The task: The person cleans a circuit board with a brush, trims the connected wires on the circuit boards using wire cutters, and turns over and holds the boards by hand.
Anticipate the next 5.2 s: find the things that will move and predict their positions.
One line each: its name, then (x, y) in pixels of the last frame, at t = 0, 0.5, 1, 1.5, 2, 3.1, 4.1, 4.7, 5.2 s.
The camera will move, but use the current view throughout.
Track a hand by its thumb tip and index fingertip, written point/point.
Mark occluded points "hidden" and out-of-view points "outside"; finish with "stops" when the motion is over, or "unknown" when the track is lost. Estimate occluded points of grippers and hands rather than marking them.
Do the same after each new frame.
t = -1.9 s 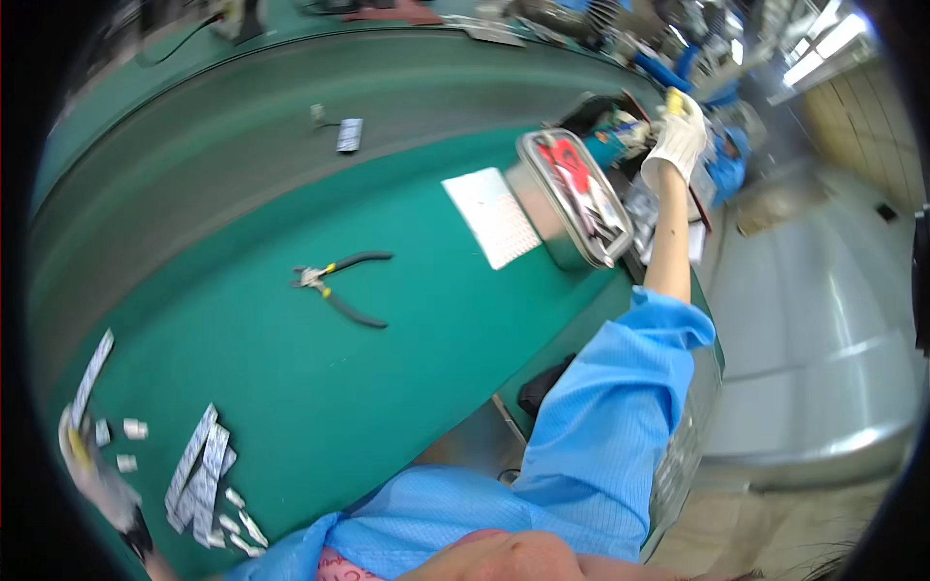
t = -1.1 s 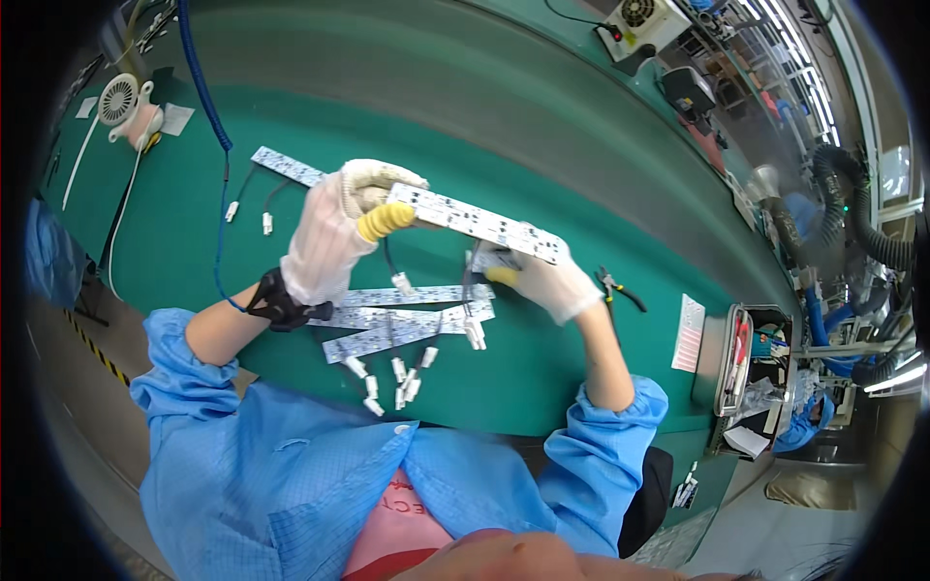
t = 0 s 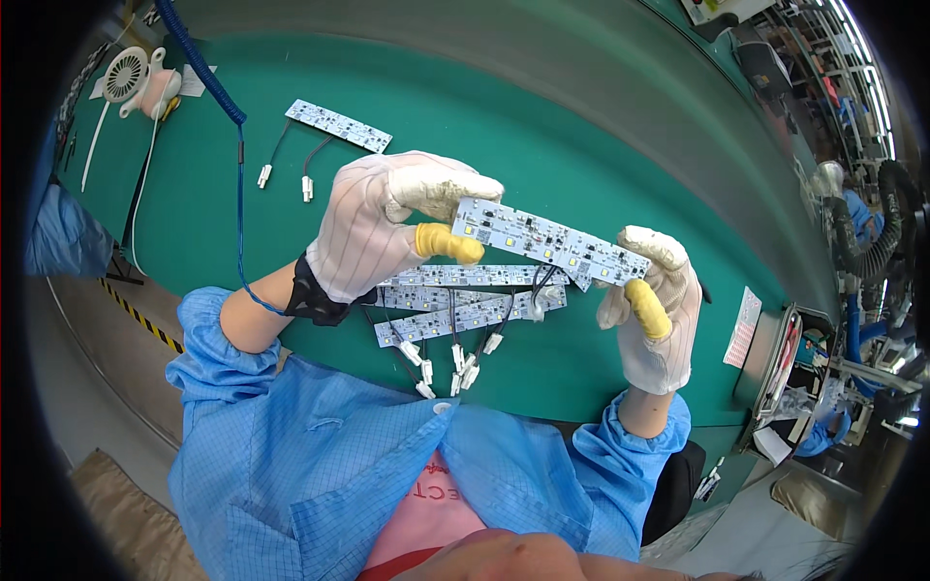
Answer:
long white LED circuit board with two wired connectors: (551, 243) (548, 239) (544, 238) (534, 229) (542, 230) (541, 222) (545, 222) (556, 221) (534, 210)
left hand: (477, 258)/(482, 195) (472, 243)/(475, 183) (468, 236)/(478, 170) (469, 205)/(468, 159) (475, 244)/(486, 162) (474, 243)/(478, 160) (470, 217)/(476, 148) (482, 201)/(490, 187) (419, 192)/(451, 166)
right hand: (635, 280)/(622, 239) (626, 285)/(623, 240) (626, 289)/(624, 241) (638, 290)/(615, 236) (622, 266)/(615, 227) (616, 262)/(614, 225) (620, 276)/(615, 231) (644, 241)/(607, 237) (652, 237)/(598, 256)

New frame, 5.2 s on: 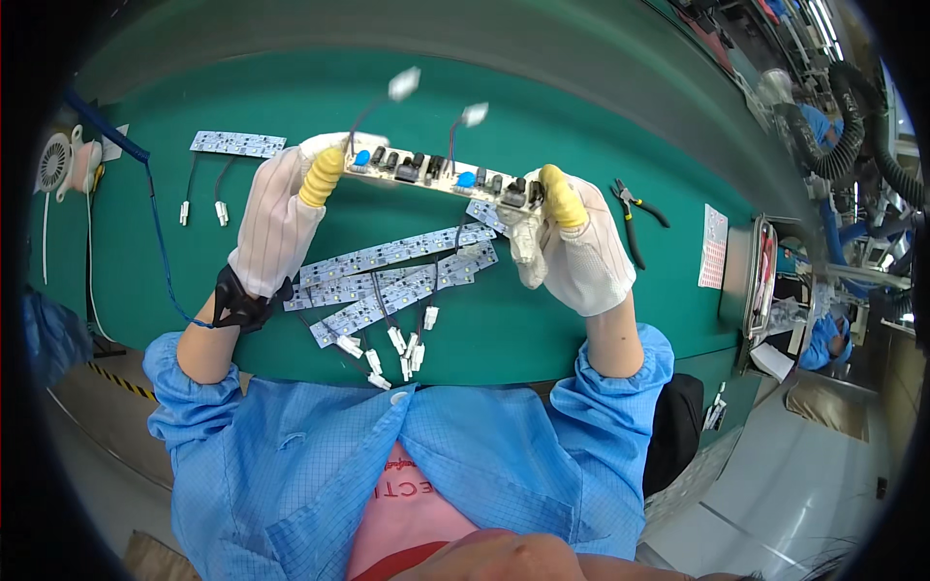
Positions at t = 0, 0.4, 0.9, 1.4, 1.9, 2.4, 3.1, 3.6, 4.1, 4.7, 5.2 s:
long white LED circuit board with two wired connectors: (440, 173) (429, 167) (257, 124) stops
short white LED circuit board with one wired connector: (488, 216) (488, 216) (511, 210) (439, 211) (436, 226) (411, 186) (387, 157) (413, 169) (412, 171) (388, 166) (378, 166)
left hand: (323, 187)/(345, 152) (345, 164)/(391, 127) (231, 97)/(236, 72) (433, 255)/(427, 186) (415, 262)/(411, 197) (381, 202)/(395, 160) (363, 169)/(370, 135) (403, 188)/(393, 149) (402, 195)/(390, 154) (369, 181)/(367, 137) (362, 174)/(364, 135)
right hand: (565, 168)/(512, 203) (545, 190)/(517, 165) (532, 217)/(538, 195) (492, 215)/(507, 157) (475, 251)/(474, 192) (558, 172)/(561, 124) (754, 277)/(760, 272) (757, 283)/(775, 267) (766, 306)/(776, 296) (762, 327)/(763, 325) (753, 331)/(754, 329)

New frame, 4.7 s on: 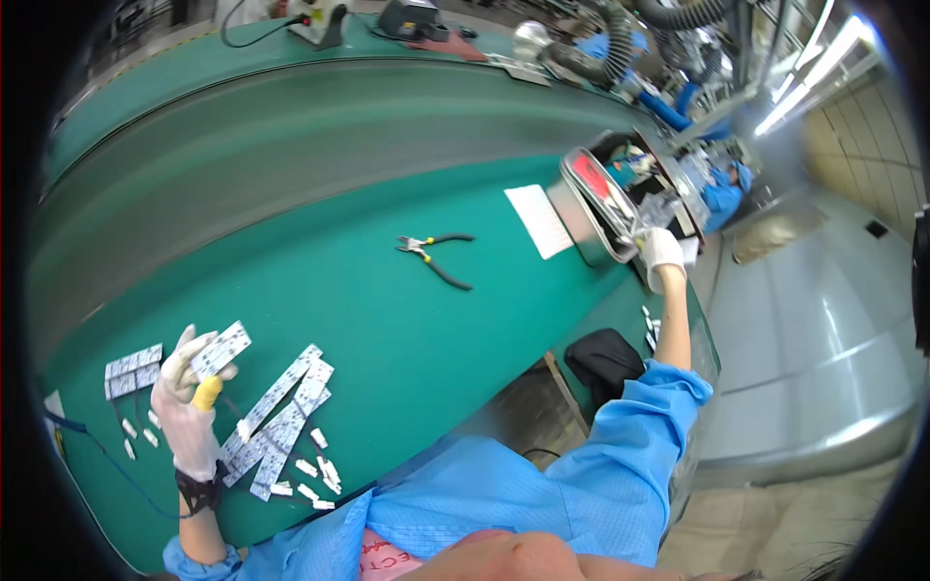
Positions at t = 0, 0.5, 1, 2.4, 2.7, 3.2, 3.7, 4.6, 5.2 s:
short white LED circuit board with one wired connector: (221, 350) (217, 352) (224, 348) (239, 343) (238, 338) (234, 222) (241, 226) stops
small black and pink brush: hidden (626, 247) (629, 247) (648, 251) (648, 250) (481, 127) (293, 191) (295, 177) (288, 183)
left hand: (214, 369)/(200, 335) (209, 365)/(199, 334) (215, 365)/(206, 331) (238, 369)/(217, 332) (239, 367)/(217, 326) (223, 252)/(214, 230) (237, 247)/(229, 238) (234, 254)/(228, 238) (235, 255)/(229, 239)
right hand: (638, 240)/(639, 237) (633, 249)/(634, 247) (630, 247)/(630, 245) (650, 251)/(645, 242) (661, 248)/(655, 239) (511, 147)/(498, 125) (315, 184)/(303, 180) (312, 166)/(300, 165) (307, 170)/(294, 170)

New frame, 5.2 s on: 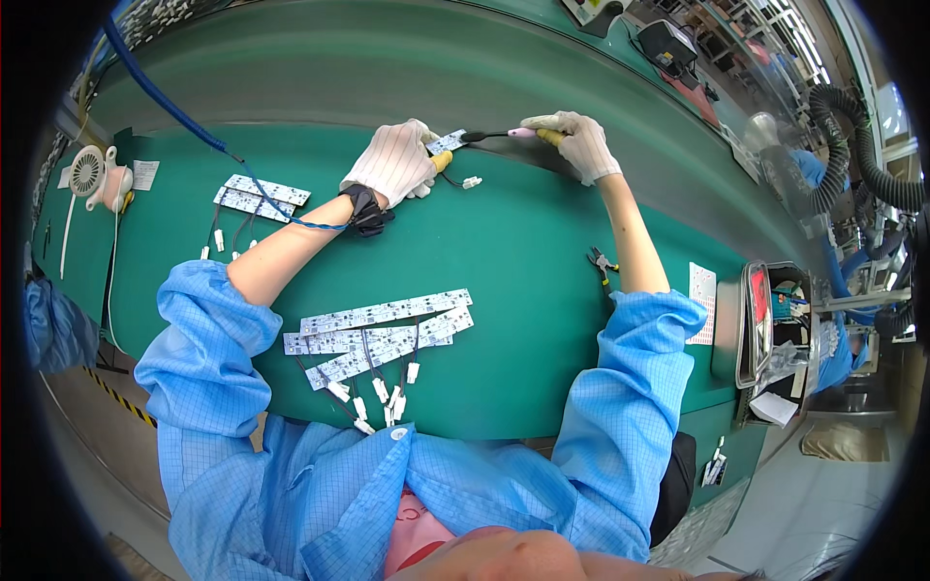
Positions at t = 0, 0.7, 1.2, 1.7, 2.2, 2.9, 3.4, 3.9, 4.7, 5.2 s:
short white LED circuit board with one wired connector: (446, 142) (445, 141) (451, 133) (411, 207) (399, 214) (381, 210) (381, 214) (375, 216) (408, 246) (410, 265)
small black and pink brush: (513, 132) (504, 136) (618, 140) (755, 330) (753, 339) hidden hidden hidden hidden hidden
left hand: (432, 163)/(432, 145) (426, 164)/(426, 143) (440, 147)/(439, 144) (390, 228)/(389, 213) (375, 233)/(380, 222) (348, 244)/(365, 208) (357, 232)/(358, 211) (358, 256)/(372, 206) (389, 262)/(388, 232) (395, 278)/(395, 246)
right hand: (536, 132)/(524, 124) (528, 131)/(517, 124) (632, 161)/(627, 157) (753, 340)/(765, 322) (765, 336)/(769, 322) (749, 343)/(755, 319) (742, 354)/(746, 354) (754, 330)/(756, 328) (457, 280)/(477, 203) (442, 288)/(450, 246)

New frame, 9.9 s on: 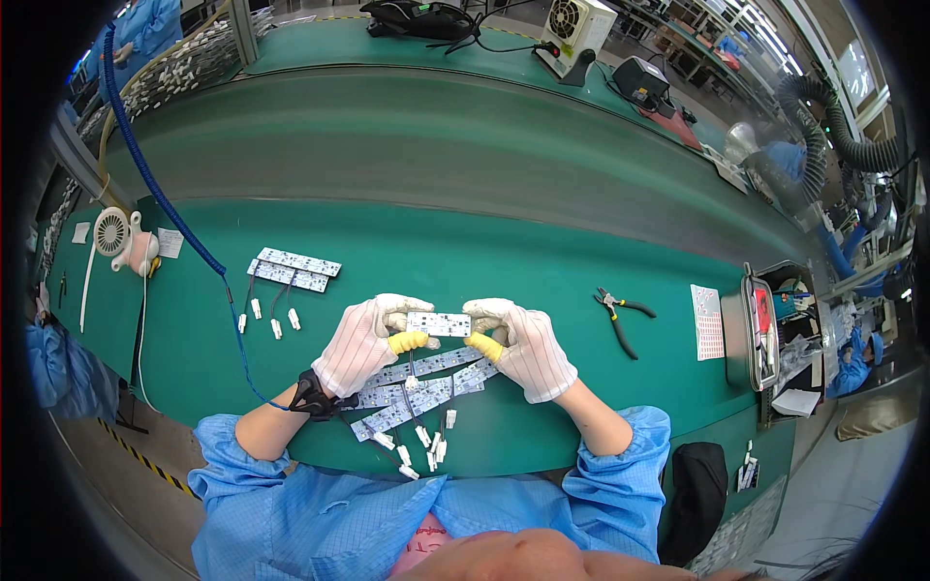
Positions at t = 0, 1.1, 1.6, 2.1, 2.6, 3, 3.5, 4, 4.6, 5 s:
short white LED circuit board with one wired connector: (439, 324) (446, 322) (445, 332) (447, 337) stops
left hand: (425, 337)/(421, 310) (426, 340)/(419, 300) (427, 359)/(419, 310) (428, 370)/(420, 315) (426, 360)/(420, 312) (425, 373)/(414, 316) (425, 371)/(415, 315) (427, 361)/(424, 311) (401, 343)/(409, 330) (400, 352)/(414, 335)
right hand: (466, 341)/(471, 304) (473, 335)/(479, 302) (473, 344)/(480, 309) (471, 352)/(484, 313) (471, 357)/(482, 320) (473, 358)/(483, 319) (473, 352)/(482, 314) (475, 350)/(483, 314) (477, 338)/(478, 351) (473, 343)/(475, 349)

